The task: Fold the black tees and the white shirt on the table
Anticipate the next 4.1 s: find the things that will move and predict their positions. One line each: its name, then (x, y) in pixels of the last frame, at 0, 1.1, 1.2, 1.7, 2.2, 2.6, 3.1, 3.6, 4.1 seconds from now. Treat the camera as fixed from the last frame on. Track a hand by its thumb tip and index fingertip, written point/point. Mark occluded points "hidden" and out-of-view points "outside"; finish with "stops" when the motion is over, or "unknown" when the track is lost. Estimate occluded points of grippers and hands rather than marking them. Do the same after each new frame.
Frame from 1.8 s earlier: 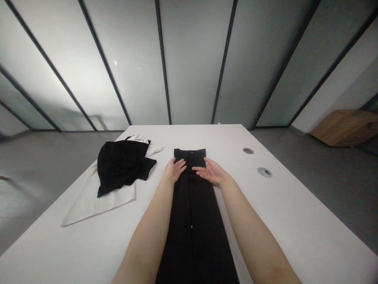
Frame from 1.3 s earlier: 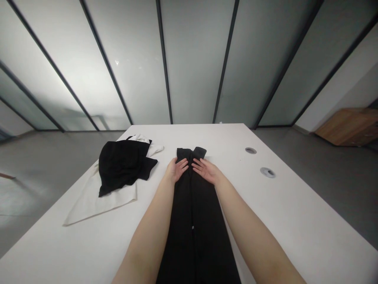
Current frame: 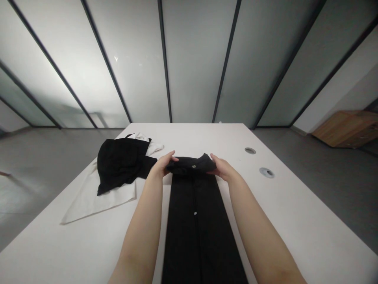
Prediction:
folded black T-shirt: (197, 207) (202, 184) (201, 185) (198, 177) (199, 180) stops
right hand: (209, 153)/(207, 162) (213, 159)/(221, 151) (212, 165)/(220, 157) (210, 167)/(220, 155) (217, 187)/(222, 174) (218, 188)/(215, 176) (219, 192)/(214, 187) (224, 191)/(218, 185) (230, 190)/(223, 185)

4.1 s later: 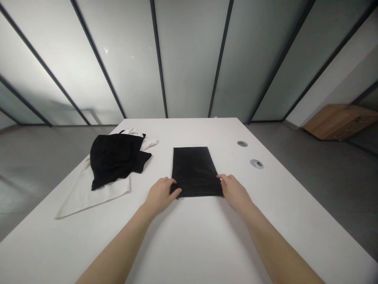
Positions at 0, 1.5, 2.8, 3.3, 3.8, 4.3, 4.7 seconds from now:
folded black T-shirt: (194, 171) (188, 178) (189, 193) (190, 203) (194, 227) stops
left hand: (178, 189)/(177, 186) (186, 193)/(185, 178) (183, 189)/(181, 188) (189, 196)/(185, 190) (187, 194)/(190, 180) (180, 184)/(175, 173) (170, 180)/(169, 176)
right hand: (222, 181)/(215, 177) (195, 193)/(195, 179) (194, 192)/(194, 192) (194, 193)/(193, 189) (190, 196)/(187, 186) (200, 184)/(202, 172) (206, 180)/(209, 174)

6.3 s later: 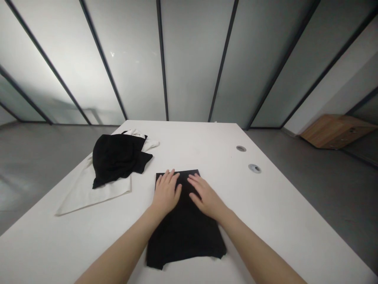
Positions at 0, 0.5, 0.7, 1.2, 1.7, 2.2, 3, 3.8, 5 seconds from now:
folded black T-shirt: (184, 217) (184, 210) (189, 196) (191, 186) (195, 180) (185, 172) (182, 200) (186, 208) (213, 172)
left hand: (177, 184)/(177, 174) (179, 183)/(179, 174) (180, 187)/(180, 177) (184, 188)/(183, 176) (192, 198)/(190, 182) (186, 193)/(183, 178) (180, 187)/(183, 179) (172, 185)/(166, 195) (177, 188)/(176, 189)
right hand: (193, 193)/(188, 180) (189, 197)/(190, 181) (195, 189)/(198, 175) (188, 199)/(189, 182) (198, 186)/(201, 174) (195, 190)/(196, 177) (197, 200)/(184, 188) (206, 188)/(211, 187) (229, 173)/(231, 166)

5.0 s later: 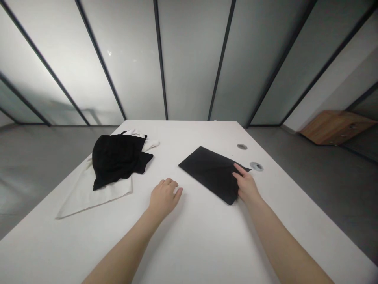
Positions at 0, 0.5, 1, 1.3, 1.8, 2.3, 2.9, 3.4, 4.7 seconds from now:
folded black T-shirt: (214, 171) (242, 162) (246, 161) (253, 162) (254, 161) (258, 162) stops
black T-shirt with pink lettering: (118, 158) (118, 158) (118, 158) (118, 158) (118, 158) (118, 158) (118, 156) (120, 154) (170, 171)
left hand: (179, 188)/(178, 189) (179, 190)/(178, 191) (180, 190)/(178, 192) (180, 190)/(178, 192) (180, 192)/(179, 190) (169, 181)/(168, 180) (125, 172)/(123, 169) (118, 165)/(123, 166) (151, 181)/(157, 175)
right hand: (231, 172)/(233, 164) (246, 174)/(256, 168) (229, 174)/(230, 167) (235, 172)/(237, 165) (228, 175)/(228, 168) (230, 174)/(227, 169) (220, 179)/(218, 182) (218, 183)/(215, 184) (218, 178)/(218, 176)

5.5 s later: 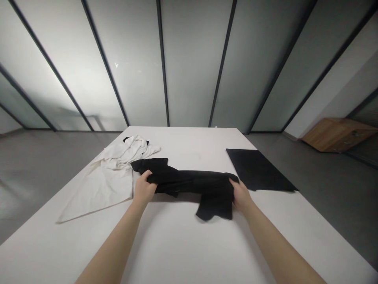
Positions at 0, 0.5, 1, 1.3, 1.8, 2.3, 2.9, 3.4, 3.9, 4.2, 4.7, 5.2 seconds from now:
black T-shirt with pink lettering: (189, 183) (194, 183) (189, 190) (196, 190) (194, 196) (206, 212) (199, 222) (191, 173) (188, 175) (185, 179) (185, 184) (186, 177)
left hand: (155, 182)/(152, 183) (150, 174)/(153, 174) (181, 204)/(175, 195) (158, 190)/(163, 183) (170, 183)/(171, 181) (145, 184)/(149, 184) (159, 201)/(160, 195) (163, 176)/(158, 166) (182, 187)/(183, 186) (187, 192)/(180, 184) (180, 185)/(178, 183) (150, 169)/(142, 164)
right hand: (226, 177)/(224, 177) (239, 174)/(235, 171) (205, 197)/(203, 190) (217, 183)/(218, 181) (211, 209)/(207, 182) (236, 191)/(232, 185) (227, 210)/(214, 202) (224, 174)/(226, 170) (203, 203)/(198, 187) (199, 204)/(197, 202) (198, 199)/(203, 203) (224, 185)/(222, 174)

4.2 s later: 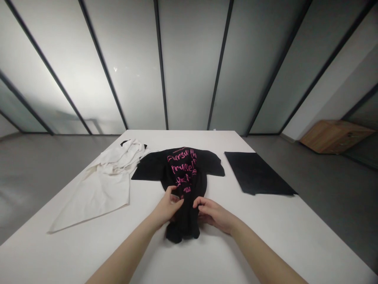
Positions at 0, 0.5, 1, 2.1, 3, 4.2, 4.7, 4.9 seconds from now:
black T-shirt with pink lettering: (183, 184) (183, 189) (184, 181) (185, 177) (186, 183) (185, 195) (186, 209) (186, 215)
left hand: (185, 198)/(178, 189) (177, 190)/(176, 188) (147, 173)/(140, 168) (138, 177)/(139, 174) (147, 181)/(145, 170) (172, 197)/(169, 191) (170, 206)/(164, 205) (165, 212)/(161, 212)
right hand: (197, 210)/(195, 208) (196, 205)/(202, 209) (222, 189)/(221, 178) (240, 182)/(237, 178) (229, 195)/(221, 179) (207, 202)/(204, 194) (204, 234)/(211, 235) (204, 229)/(211, 236)

